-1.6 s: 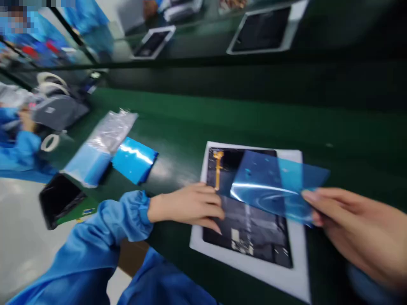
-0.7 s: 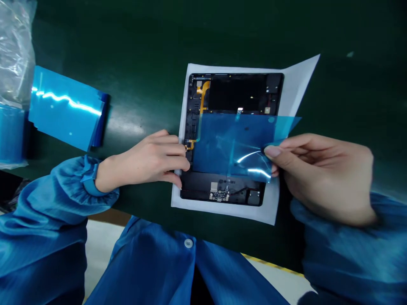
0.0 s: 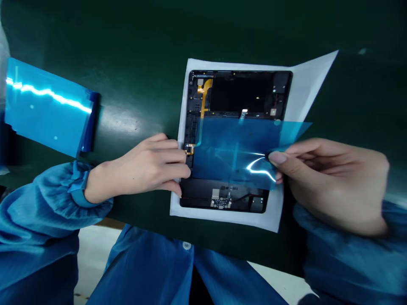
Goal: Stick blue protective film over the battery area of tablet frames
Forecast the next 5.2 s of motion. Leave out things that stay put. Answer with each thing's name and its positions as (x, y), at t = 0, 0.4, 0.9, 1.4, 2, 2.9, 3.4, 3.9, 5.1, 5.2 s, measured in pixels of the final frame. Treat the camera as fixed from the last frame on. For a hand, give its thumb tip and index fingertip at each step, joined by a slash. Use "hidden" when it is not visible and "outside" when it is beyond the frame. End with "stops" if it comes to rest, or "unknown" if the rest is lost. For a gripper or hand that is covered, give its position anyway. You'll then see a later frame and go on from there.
black tablet frame on white sheet: (233, 141) (233, 142) (232, 142) (233, 145) (233, 145) (242, 153) (248, 170) (238, 166) (234, 162) (228, 157)
blue protective film: (243, 151) (243, 151) (242, 152) (237, 152) (234, 152) (233, 145) (221, 146) (217, 148) (223, 146) (223, 146)
left hand: (190, 194)/(181, 176) (190, 195)/(181, 176) (189, 194)/(181, 176) (188, 195)/(181, 176) (188, 195)/(180, 177) (226, 150)/(247, 146) (185, 178)/(192, 97) (189, 178)/(195, 97) (194, 145)/(196, 79) (210, 103)/(210, 57)
right hand: (263, 154)/(274, 155) (265, 154)/(274, 155) (262, 156)/(273, 155) (263, 154)/(268, 154) (260, 153)/(265, 154) (305, 129)/(302, 137) (201, 167)/(193, 139) (206, 166)/(211, 133) (261, 200)/(247, 182) (282, 178)/(266, 164)

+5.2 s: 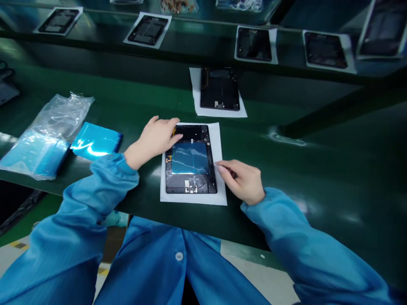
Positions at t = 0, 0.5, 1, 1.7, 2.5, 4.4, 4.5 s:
black tablet frame on white sheet: (189, 158) (190, 163) (204, 128) (247, 90) (205, 101) stops
black tablet frame on white sheet: (219, 88) (219, 88) (219, 88) (197, 84) (183, 158) (197, 161) (197, 161)
blue protective film: (189, 158) (188, 161) (202, 132) (248, 88) (205, 101) stops
blue protective film: hidden hidden hidden hidden hidden (121, 141) (127, 165)
pale blue backing sheet: hidden hidden hidden hidden hidden (107, 236) (117, 222)
left hand: (180, 139)/(178, 122) (183, 126)/(180, 128) (179, 85)/(176, 84) (173, 95)/(173, 95) (144, 161)/(137, 165) (109, 145)/(103, 151) (125, 170)/(120, 176)
right hand: (218, 170)/(213, 166) (209, 169)/(213, 154) (227, 133)/(224, 145) (264, 95)/(268, 94) (201, 168)/(197, 162) (99, 231)/(103, 222) (112, 231)/(120, 222)

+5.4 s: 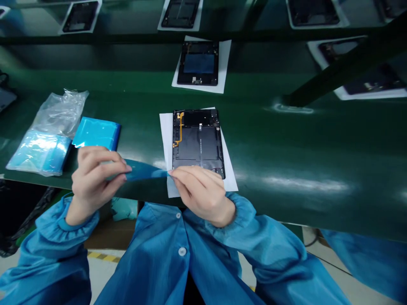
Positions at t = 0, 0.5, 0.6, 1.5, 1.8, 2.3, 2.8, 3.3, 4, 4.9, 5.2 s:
blue protective film: (143, 171) (163, 165) (177, 167) (200, 143) (202, 142) (203, 144) (204, 145) (203, 146) (202, 145) stops
left hand: (129, 170)/(129, 165) (153, 177)/(160, 178) (159, 167)/(163, 155) (177, 179)/(175, 175) (174, 170)/(175, 169) (174, 171)/(175, 166) stops
right hand: (177, 176)/(167, 176) (185, 175)/(175, 176) (193, 170)/(185, 171) (210, 142)/(219, 146) (211, 142)/(221, 147) (214, 146)/(221, 148) (215, 147)/(221, 148) (214, 146)/(222, 150) (211, 146)/(222, 150) stops

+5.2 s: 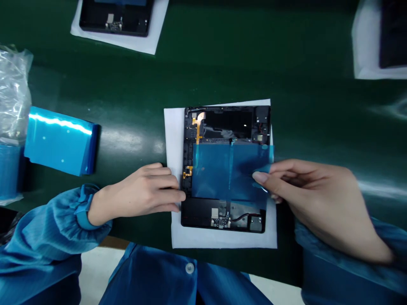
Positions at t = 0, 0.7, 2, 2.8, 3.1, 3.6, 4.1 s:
black tablet frame on white sheet: (225, 169) (242, 179) hidden hidden hidden hidden (266, 296)
blue protective film: (231, 173) (232, 173) (220, 174) (223, 173) (223, 170) (220, 169) (215, 169)
left hand: (181, 210)/(182, 199) (183, 214)/(184, 198) (191, 187)/(190, 120) (192, 184)/(190, 119) (191, 183)/(189, 119) (203, 145)/(199, 94) (225, 114)/(224, 94)
right hand: (249, 176)/(261, 179) (248, 175)/(255, 166) (199, 174)/(196, 146) (235, 201)/(232, 181) (239, 175)/(237, 151) (276, 204)/(263, 188) (255, 186)/(249, 162)

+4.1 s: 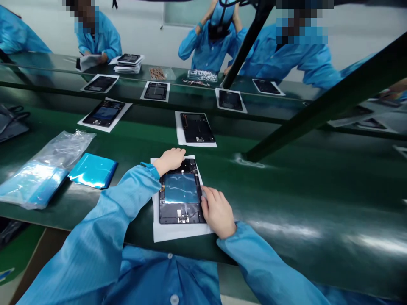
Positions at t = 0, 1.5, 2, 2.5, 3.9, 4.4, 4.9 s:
black tablet frame on white sheet: (181, 191) (220, 124) (198, 140) stops
black tablet frame on white sheet: (196, 127) (180, 124) (174, 178) (184, 189) stops
blue protective film: (181, 188) (220, 124) (198, 140) stops
blue protective film: hidden hidden hidden hidden (152, 191) (114, 166) (132, 188)
pale blue backing sheet: hidden hidden hidden hidden (156, 205) (124, 231) (78, 270)
left hand: (185, 163)/(184, 155) (164, 127)/(163, 125) (148, 178)/(144, 178) (113, 176)/(104, 173) (149, 202)/(137, 208) (109, 163)/(100, 171) (129, 184)/(122, 193)
right hand: (203, 197)/(198, 185) (216, 133)/(217, 133) (192, 185)/(191, 187) (208, 202)/(210, 194) (155, 209)/(159, 209) unknown

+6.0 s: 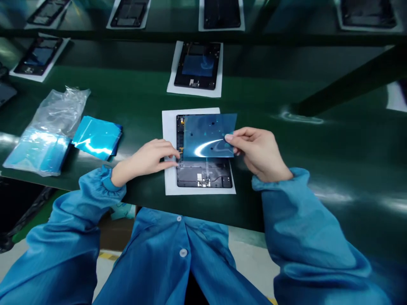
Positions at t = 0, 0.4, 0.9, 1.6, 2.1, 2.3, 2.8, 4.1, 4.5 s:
blue protective film: (209, 136) (208, 147) (212, 153) (210, 153) (209, 153) (210, 154) (208, 155) (203, 151) (204, 150)
left hand: (178, 163)/(178, 159) (179, 178)/(178, 167) (181, 174)/(174, 170) (182, 174)/(175, 171) (181, 174)/(175, 170) (181, 174)/(175, 169) (181, 174)/(175, 169) (180, 177)/(179, 164) (190, 155)/(199, 153)
right hand: (220, 136)/(229, 139) (217, 146)/(227, 148) (222, 155)/(230, 155) (220, 155)/(226, 155) (218, 153)/(225, 155) (220, 155)/(226, 155) (219, 155)/(225, 155) (221, 145)/(227, 144) (228, 136)/(231, 142)

